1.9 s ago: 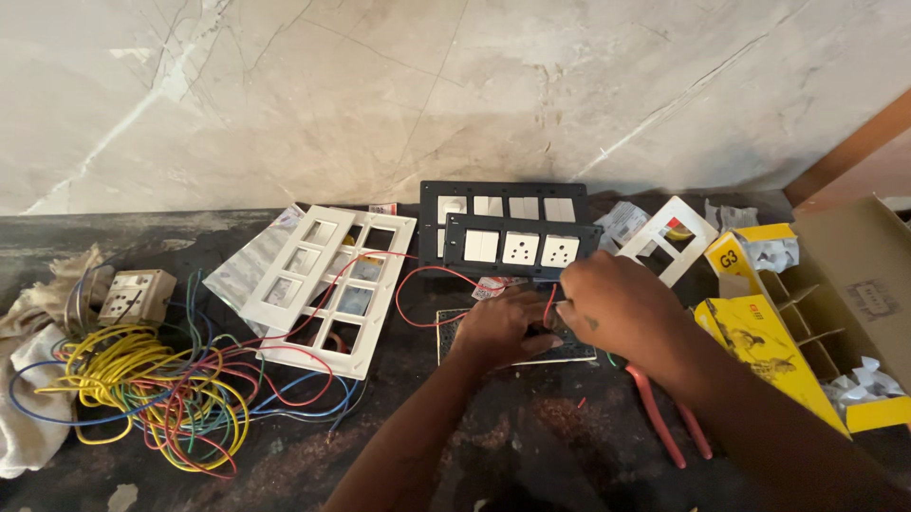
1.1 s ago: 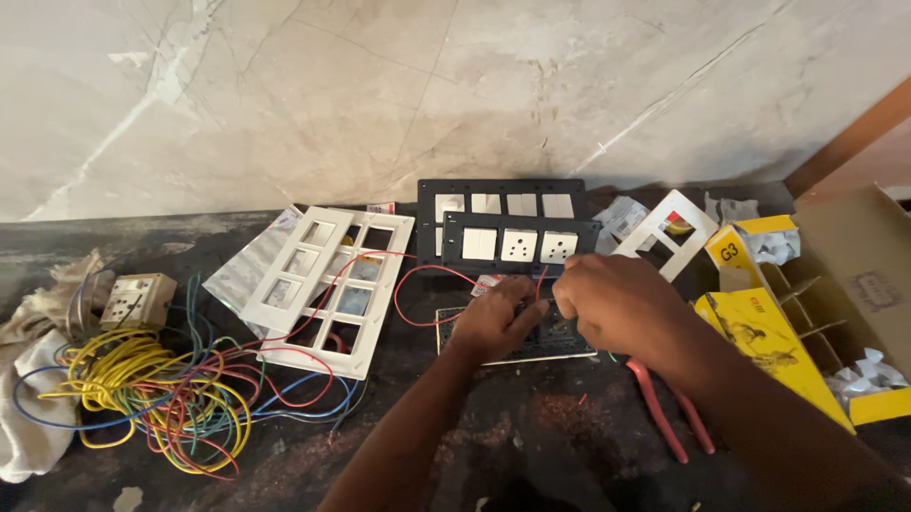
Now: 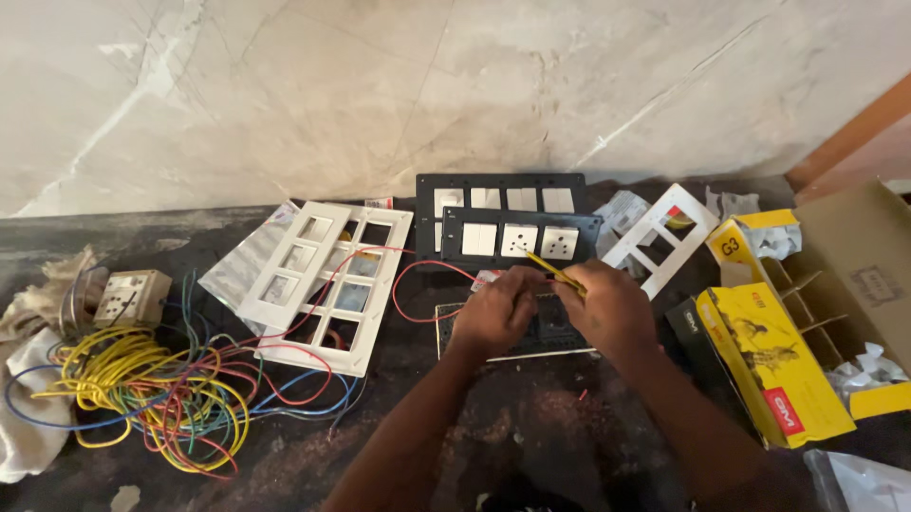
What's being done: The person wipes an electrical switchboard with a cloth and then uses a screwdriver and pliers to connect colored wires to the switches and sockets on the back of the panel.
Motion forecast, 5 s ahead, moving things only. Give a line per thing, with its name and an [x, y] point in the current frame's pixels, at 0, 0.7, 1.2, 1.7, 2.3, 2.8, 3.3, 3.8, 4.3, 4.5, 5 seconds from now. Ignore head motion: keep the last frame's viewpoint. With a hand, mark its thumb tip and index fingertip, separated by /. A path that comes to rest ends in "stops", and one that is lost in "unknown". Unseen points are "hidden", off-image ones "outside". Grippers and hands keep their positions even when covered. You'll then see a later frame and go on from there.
yellow screwdriver: [557, 273] [564, 283] [578, 294] [581, 288] [583, 293] [592, 301] [593, 305] [599, 300] [585, 297] [580, 299] [590, 309]
left hand: [528, 296]/[536, 279] [537, 301]/[537, 294] [538, 301]/[542, 283] [546, 301]/[544, 300] [547, 307]/[545, 306] [547, 313]/[542, 310] stops
right hand: [554, 288]/[564, 279] [558, 301]/[555, 311] [565, 310]/[562, 298] [569, 311]/[568, 301] [571, 312]/[570, 304] [579, 303]/[568, 311] [558, 332]/[582, 321] [577, 327]/[578, 321] [533, 336]/[576, 316] [529, 363]/[571, 306] [551, 365]/[578, 316]

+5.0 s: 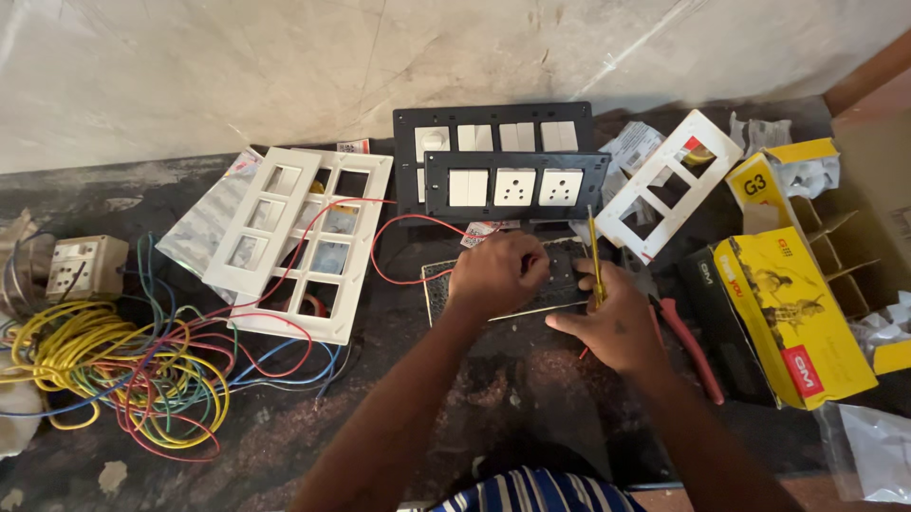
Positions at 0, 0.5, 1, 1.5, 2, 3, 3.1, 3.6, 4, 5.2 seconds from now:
yellow screwdriver: [595, 260] [593, 258] [594, 262] [588, 309] [562, 299] [652, 240] [652, 233] [639, 228] [617, 241] [600, 252]
left hand: [545, 263]/[537, 260] [547, 264]/[543, 263] [545, 266]/[539, 263] [544, 265]/[538, 262] [544, 267]/[537, 262] [539, 278]/[534, 264] [538, 282]/[539, 254] [531, 294]/[542, 261] stops
right hand: [552, 323]/[581, 268] [553, 321]/[579, 268] [556, 304]/[585, 253] [563, 325]/[569, 310] [540, 331]/[546, 270] [663, 245]/[663, 218] [668, 226]/[679, 206] [628, 240]/[675, 170] [607, 248]/[649, 180] [592, 260]/[616, 197]

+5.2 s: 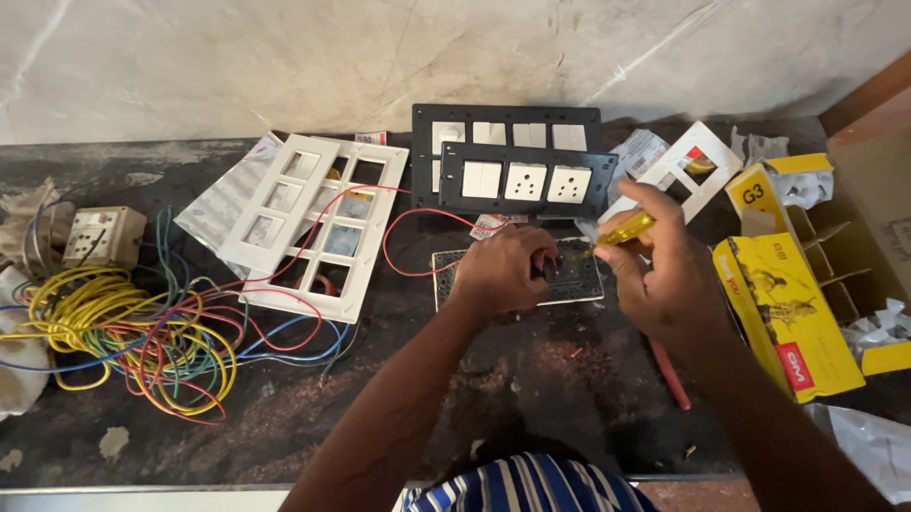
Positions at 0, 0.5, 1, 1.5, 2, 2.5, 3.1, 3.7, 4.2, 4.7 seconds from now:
yellow screwdriver: [609, 239] [605, 244] [608, 242] [605, 242] [603, 244] [607, 230] [505, 232] [406, 236] [391, 248] [632, 250]
left hand: [538, 279]/[548, 258] [537, 278]/[550, 256] [537, 280]/[548, 256] [537, 279]/[548, 256] [542, 281]/[554, 251] [540, 287]/[549, 258] [542, 284]/[545, 250] [536, 272]/[535, 244] [536, 278]/[540, 236] [548, 296]/[560, 213]
right hand: [602, 246]/[628, 186] [601, 253]/[627, 194] [601, 252]/[630, 192] [598, 253]/[623, 196] [585, 257]/[611, 199] [578, 231]/[598, 186] [585, 244]/[576, 191] [457, 247]/[442, 237] [453, 246]/[425, 230] [629, 281]/[633, 277]

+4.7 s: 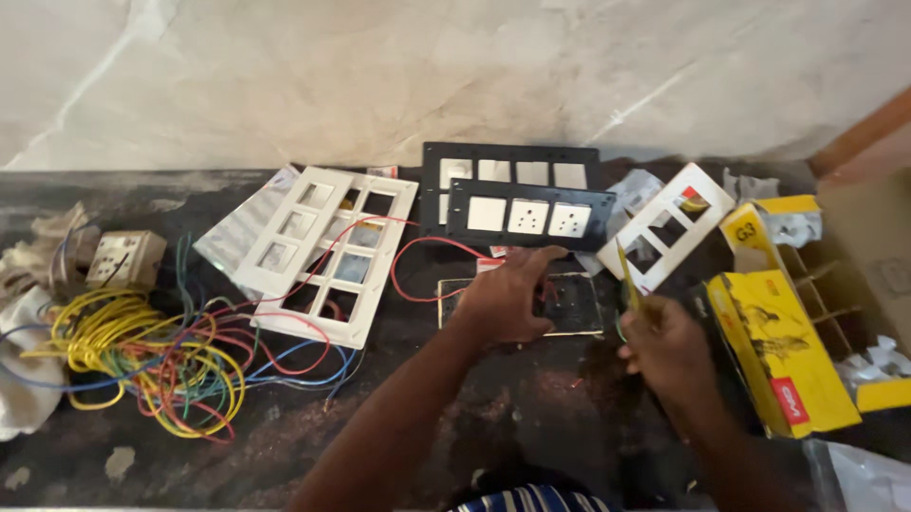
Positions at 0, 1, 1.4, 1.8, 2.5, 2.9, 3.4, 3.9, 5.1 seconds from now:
black switchboard panel with white rim: [521, 304] [534, 307] [530, 268] [532, 264] [525, 270] [538, 271] [539, 273] [540, 275] [537, 301]
yellow screwdriver: [629, 287] [641, 304] [664, 275] [667, 276] [657, 277] [666, 275] [667, 279] [667, 281] [638, 315]
short red jumper wire: [545, 289] [570, 295] [570, 268] [571, 263] [567, 267] [582, 268] [585, 270] [586, 276] [565, 286]
left hand: [548, 330]/[559, 251] [499, 287]/[454, 236] [422, 263]/[459, 268] [420, 252]/[456, 267] [414, 263]/[452, 259] [394, 267]/[461, 255] [389, 270]/[468, 264] [391, 270]/[467, 261] [431, 321]/[423, 318]
right hand: [627, 317]/[631, 314] [630, 311]/[629, 322] [651, 287]/[645, 294] [654, 284]/[645, 289] [648, 288]/[640, 295] [654, 288]/[646, 298] [653, 291]/[644, 296] [653, 292]/[647, 301] [624, 314]/[622, 324]

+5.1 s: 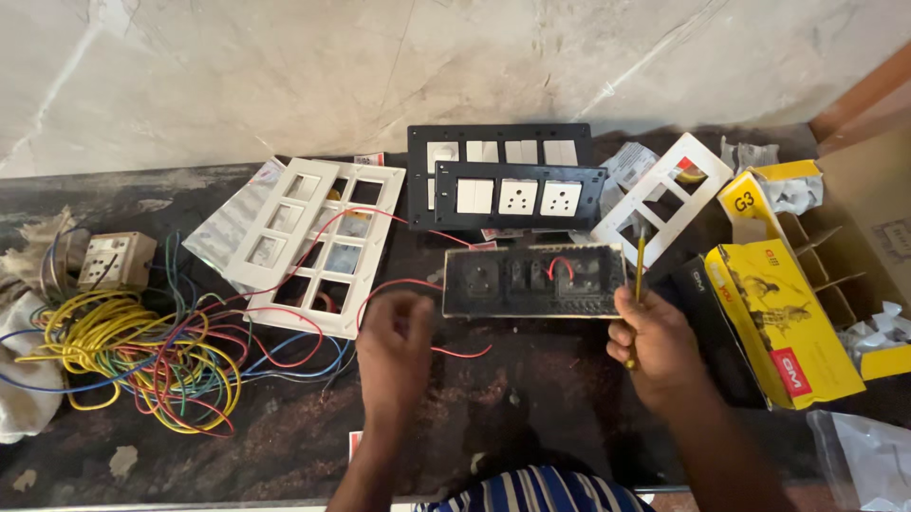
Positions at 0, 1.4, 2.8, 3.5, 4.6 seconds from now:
black switchboard panel with white rim: [534, 282] [517, 290] [516, 290] [517, 294] [531, 290]
yellow screwdriver: [636, 292] [613, 262] [586, 242] [585, 246] [598, 240]
short red jumper wire: [559, 266] [545, 273] [545, 277] [544, 279] [552, 275]
left hand: [424, 307]/[417, 304] [562, 295]/[554, 261] [566, 296]/[555, 263] [568, 298]/[558, 267] [577, 295]/[565, 265]
right hand: [622, 291]/[620, 301] [618, 267]/[629, 244] [569, 252]/[586, 212] [555, 230]/[564, 194] [567, 242]/[585, 191]

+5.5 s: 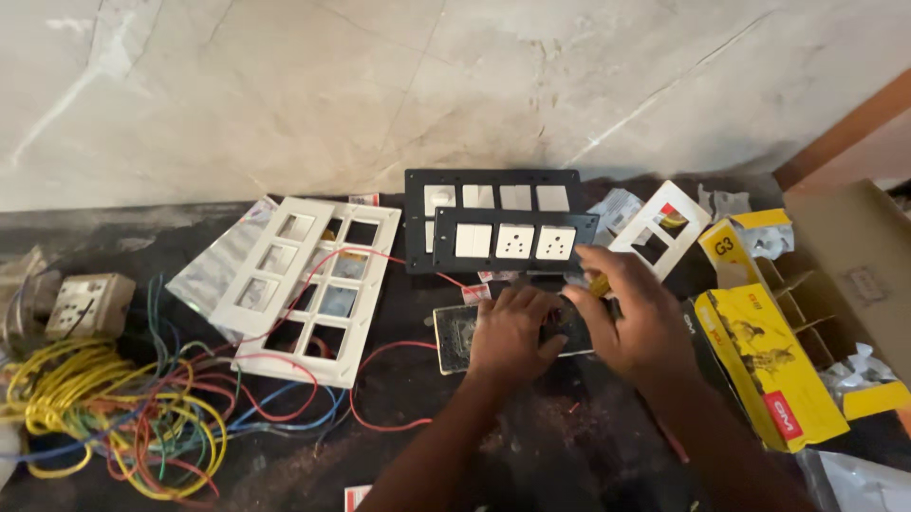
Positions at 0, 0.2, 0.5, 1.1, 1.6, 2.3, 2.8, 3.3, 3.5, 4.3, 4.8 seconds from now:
yellow screwdriver: [592, 289] [583, 281] [579, 298] hidden hidden hidden hidden [562, 305] [557, 305] [570, 327] [554, 380]
long red wire: [350, 384] [350, 384] [350, 384] [350, 384] [350, 384] [350, 384] [350, 384] [350, 384] [350, 384] [350, 384] [373, 392]
left hand: [562, 342]/[556, 303] [559, 343]/[554, 305] [558, 342]/[552, 302] [556, 338]/[554, 298] [555, 332]/[551, 302] [557, 334]/[550, 301] [552, 333]/[549, 298] [543, 322]/[547, 306] [543, 306]/[544, 299] [508, 347]/[500, 337] [504, 390]/[487, 386]
right hand: [575, 291]/[585, 250] [565, 286]/[577, 243] [571, 314]/[575, 283] [572, 305]/[582, 291] [578, 318]/[583, 298] [588, 321]/[580, 303] [567, 299]/[571, 284] [581, 301]/[587, 287] [569, 299]/[572, 284] [575, 343]/[586, 327] [604, 362]/[628, 347]

